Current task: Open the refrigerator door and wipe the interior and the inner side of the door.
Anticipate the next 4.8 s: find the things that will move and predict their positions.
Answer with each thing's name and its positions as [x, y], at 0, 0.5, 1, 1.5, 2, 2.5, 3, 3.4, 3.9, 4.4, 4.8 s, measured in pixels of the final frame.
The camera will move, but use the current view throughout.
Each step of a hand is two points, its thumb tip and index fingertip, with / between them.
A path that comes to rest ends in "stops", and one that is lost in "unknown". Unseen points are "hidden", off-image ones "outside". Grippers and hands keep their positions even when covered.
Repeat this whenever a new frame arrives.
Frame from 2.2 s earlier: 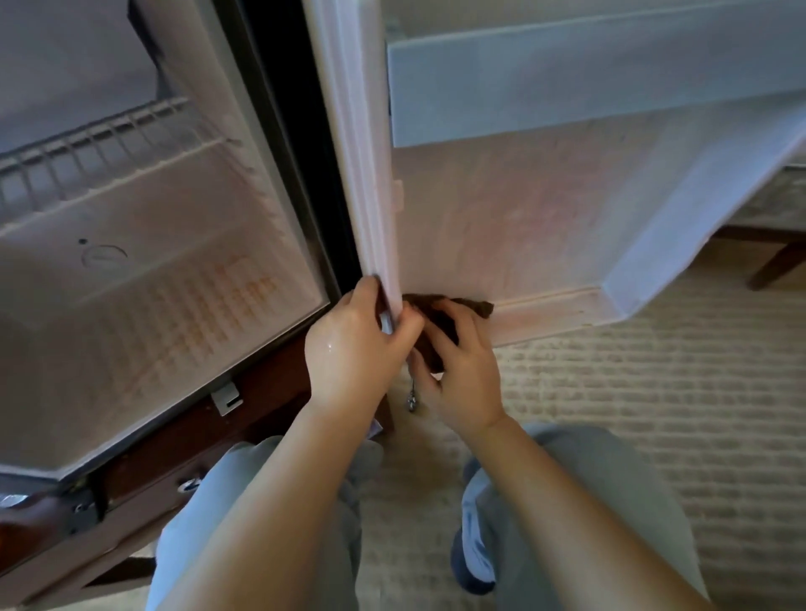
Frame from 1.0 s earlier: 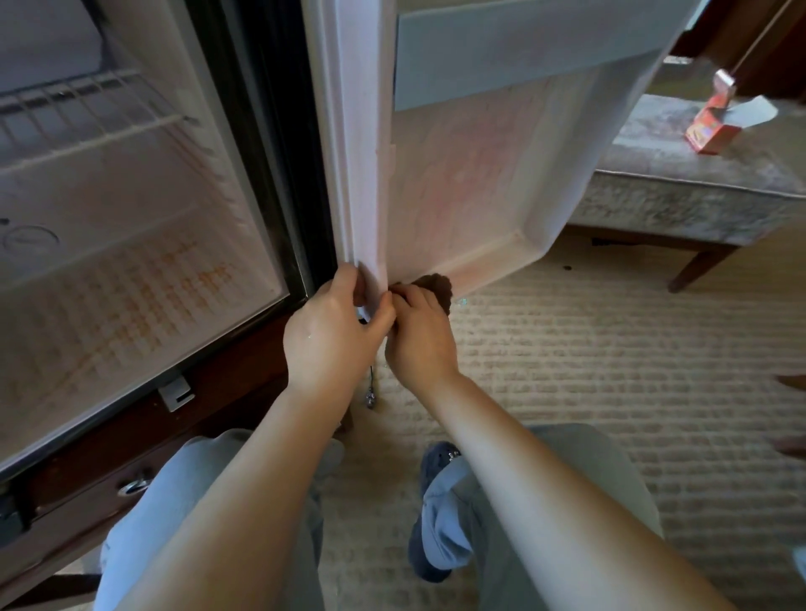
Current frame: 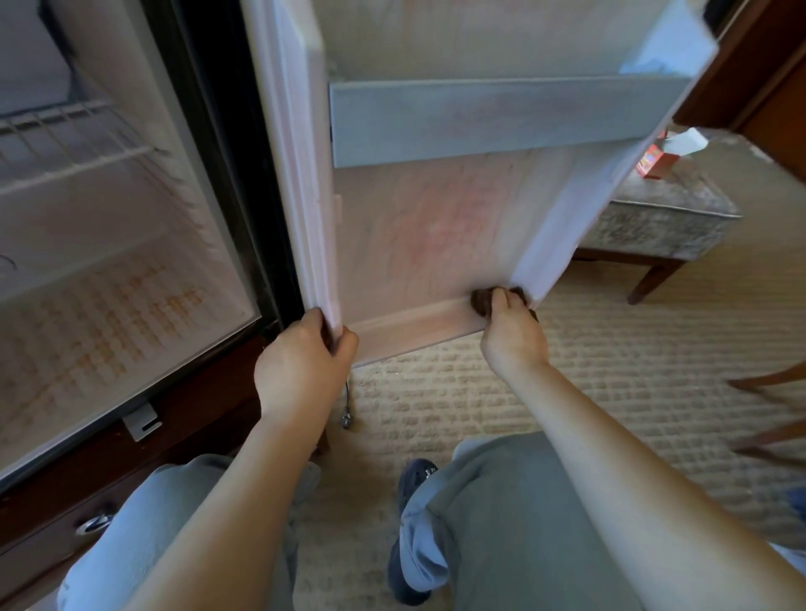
brown cleaning cloth: [501, 301] [494, 293] [507, 343] [422, 350] [497, 305] [390, 329] [507, 314] [541, 258] [502, 310] [483, 311] [567, 213]
mini fridge door: [472, 145] [467, 142] [479, 176] [487, 169] [481, 149] [463, 143] [474, 150] [477, 153] [481, 158] [486, 155] [479, 160]
left hand: [338, 329]/[327, 349] [342, 328]/[331, 349] [323, 340]/[310, 353] [329, 338]/[310, 348] [337, 333]/[321, 347] [350, 329]/[321, 337] [340, 338]/[323, 350] [336, 335]/[320, 353] stops
right hand: [502, 319]/[494, 295] [488, 308]/[489, 294] [483, 364]/[494, 348] [405, 387]/[401, 358] [486, 320]/[495, 298] [379, 368]/[361, 335] [500, 342]/[495, 308] [550, 279]/[545, 246] [516, 311]/[506, 282] [479, 331]/[467, 302] [577, 207]/[581, 205]

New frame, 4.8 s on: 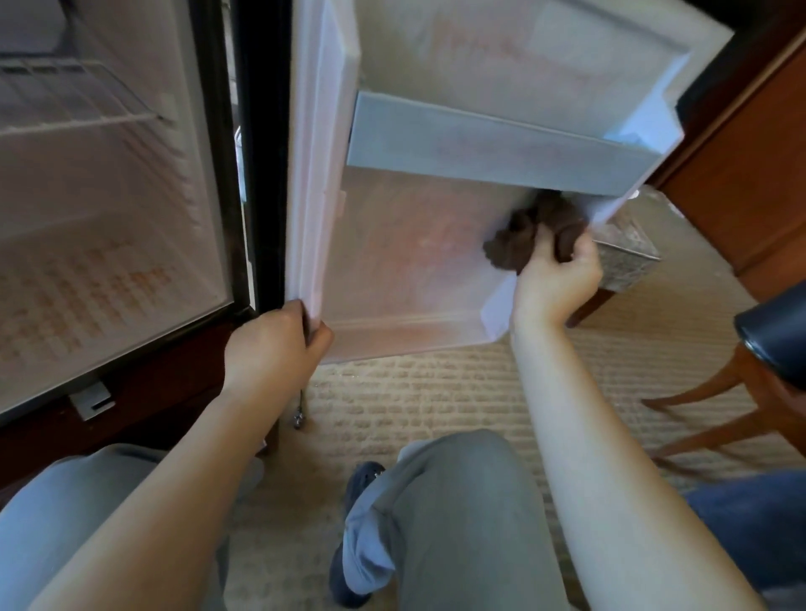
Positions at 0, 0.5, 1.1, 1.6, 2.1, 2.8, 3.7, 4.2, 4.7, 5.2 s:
brown cleaning cloth: [535, 232] [386, 212] [399, 204] [352, 321] [387, 331] [526, 245] [376, 306] [511, 273] [480, 332] [560, 236]
mini fridge door: [466, 176] [463, 167] [472, 172] [482, 186] [483, 191] [479, 185] [480, 197] [480, 195] [473, 191] [467, 178]
left hand: [316, 322]/[300, 340] [319, 319]/[300, 339] [317, 323]/[298, 339] [312, 326]/[294, 331] [305, 329]/[287, 339] [306, 329]/[292, 344] [299, 332]/[284, 344] [299, 327]/[285, 350] [302, 329]/[289, 352] [313, 322]/[299, 346]
right hand: [544, 227]/[547, 226] [385, 223]/[375, 187] [375, 238]/[372, 191] [347, 342]/[329, 330] [396, 345]/[372, 328] [534, 271]/[523, 240] [376, 323]/[351, 305] [507, 306]/[488, 271] [460, 369]/[471, 348] [555, 244]/[553, 224]

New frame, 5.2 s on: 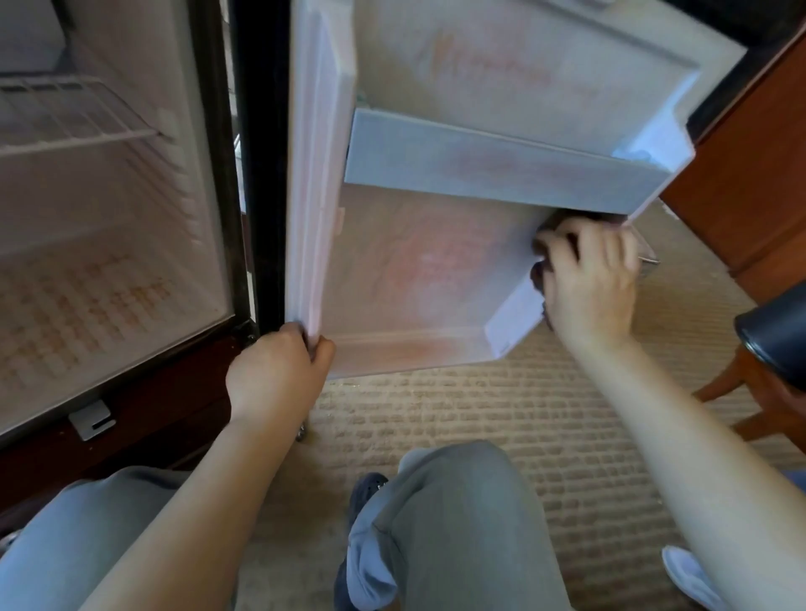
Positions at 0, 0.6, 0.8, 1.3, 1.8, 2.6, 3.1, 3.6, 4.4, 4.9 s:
brown cleaning cloth: [563, 246] [500, 327] [511, 288] [354, 345] [425, 346] [328, 329] [349, 290] [342, 346] [484, 330] [473, 361]
left hand: [316, 336]/[302, 360] [319, 335]/[303, 360] [320, 335]/[304, 359] [326, 335]/[307, 353] [323, 335]/[303, 357] [281, 336]/[277, 331] [284, 337]/[284, 330] [316, 339]/[300, 377] [416, 403]/[416, 376] [407, 392]/[407, 393]
right hand: [557, 253]/[555, 234] [505, 325]/[499, 317] [513, 294]/[506, 278] [327, 390]/[321, 355] [418, 387]/[403, 349] [310, 336]/[333, 280] [338, 291]/[361, 253] [362, 369]/[344, 340] [499, 352]/[482, 331] [488, 389]/[481, 374]

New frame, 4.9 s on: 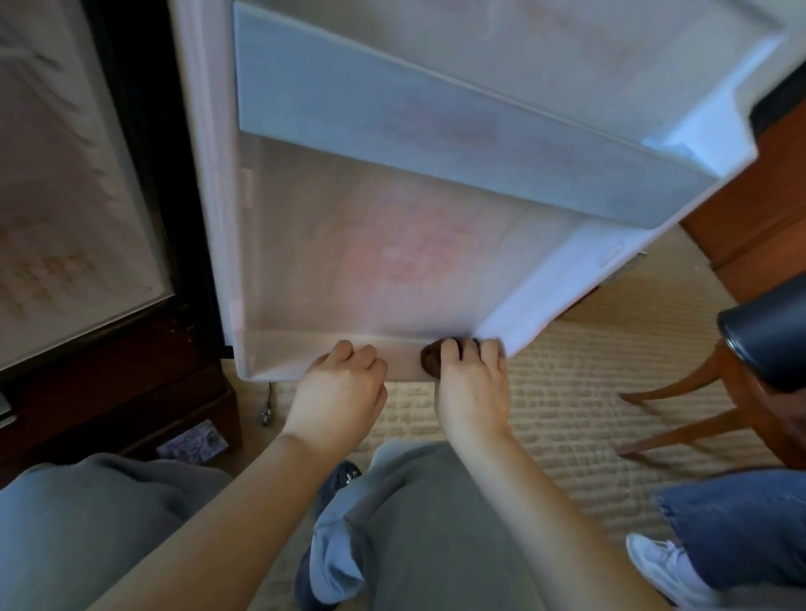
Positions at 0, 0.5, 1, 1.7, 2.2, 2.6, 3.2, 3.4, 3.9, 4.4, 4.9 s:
brown cleaning cloth: [447, 355] [458, 349] [462, 333] [448, 351] [435, 348] [303, 330] [335, 311] [258, 317] [210, 271] [218, 338] [385, 388]
mini fridge door: [447, 174] [449, 174] [461, 158] [465, 157] [462, 157] [451, 144] [466, 174] [455, 175] [451, 209] [443, 202] [455, 206]
left hand: [370, 389]/[370, 391] [355, 399]/[380, 364] [362, 380]/[384, 364] [366, 374]/[384, 357] [332, 402]/[356, 366] [243, 395]/[239, 382] [299, 360]/[289, 375] [240, 381]/[225, 409] [155, 359]/[169, 374] [125, 369]/[143, 348] [362, 406]/[349, 406]
right hand: [461, 387]/[454, 370] [485, 375]/[473, 361] [485, 355]/[476, 349] [466, 392]/[463, 377] [442, 361]/[441, 329] [288, 350]/[277, 327] [336, 317]/[334, 293] [252, 347]/[261, 296] [215, 315]/[206, 254] [240, 363]/[210, 323] [382, 406]/[372, 382]

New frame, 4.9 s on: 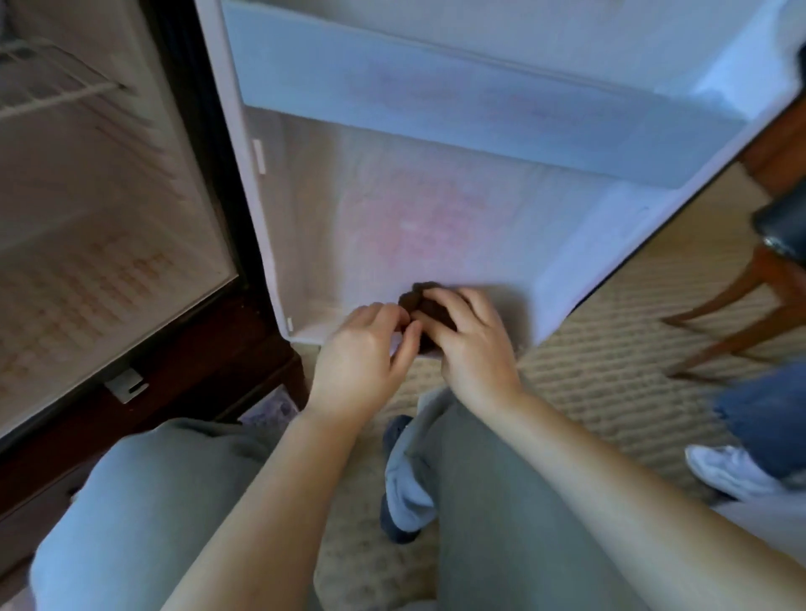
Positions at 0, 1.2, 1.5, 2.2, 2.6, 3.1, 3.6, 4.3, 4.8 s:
brown cleaning cloth: [428, 311] [537, 235] [513, 173] [536, 125] [445, 134] [458, 142] [359, 205] [109, 49] outside
mini fridge door: [460, 142] [453, 119] [453, 122] [467, 91] [466, 90] [473, 85] [465, 66] stops
left hand: [413, 320]/[401, 327] [425, 342]/[436, 295] [373, 274]/[391, 223] [420, 20]/outside [404, 37]/[444, 11] [397, 134]/[436, 57] [87, 342]/[132, 280] unknown
right hand: [429, 325]/[416, 309] [548, 254]/[544, 208] [511, 161]/[546, 140] [510, 135]/[543, 101] [399, 168]/[390, 111] [430, 173]/[432, 128] [375, 242]/[343, 165] [127, 32]/outside outside

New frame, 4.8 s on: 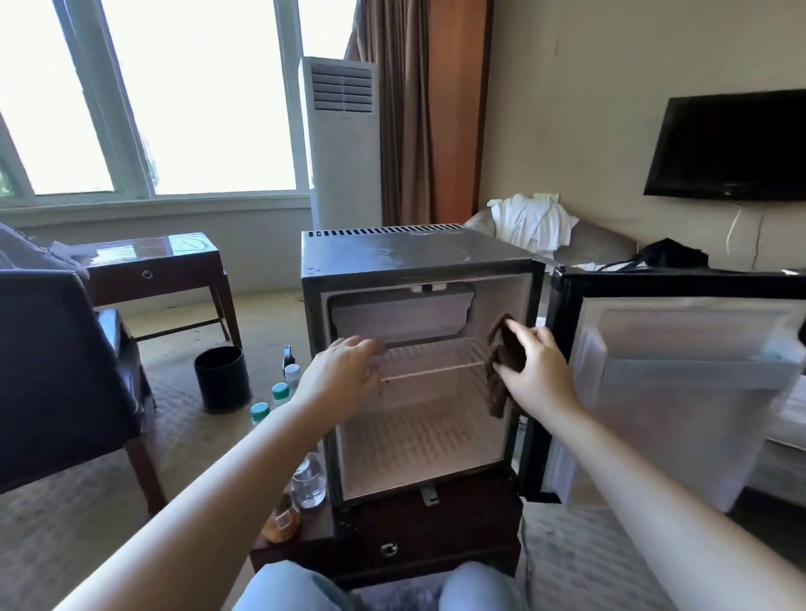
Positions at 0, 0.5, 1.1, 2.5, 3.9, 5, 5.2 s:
brown cleaning cloth: [502, 360] [503, 258] [460, 379] [465, 438] [440, 412] [445, 406] [439, 401]
left hand: [373, 362]/[383, 341] [381, 361]/[388, 347] [366, 436]/[374, 419] [425, 454]/[426, 442] [408, 459]/[407, 458] [408, 456]/[408, 454] [412, 452]/[410, 451]
right hand: [500, 363]/[506, 320] [503, 279]/[504, 253] [469, 389]/[452, 359] [453, 460]/[462, 445] [434, 415]/[436, 411] [444, 415]/[447, 400] [440, 408]/[440, 399]

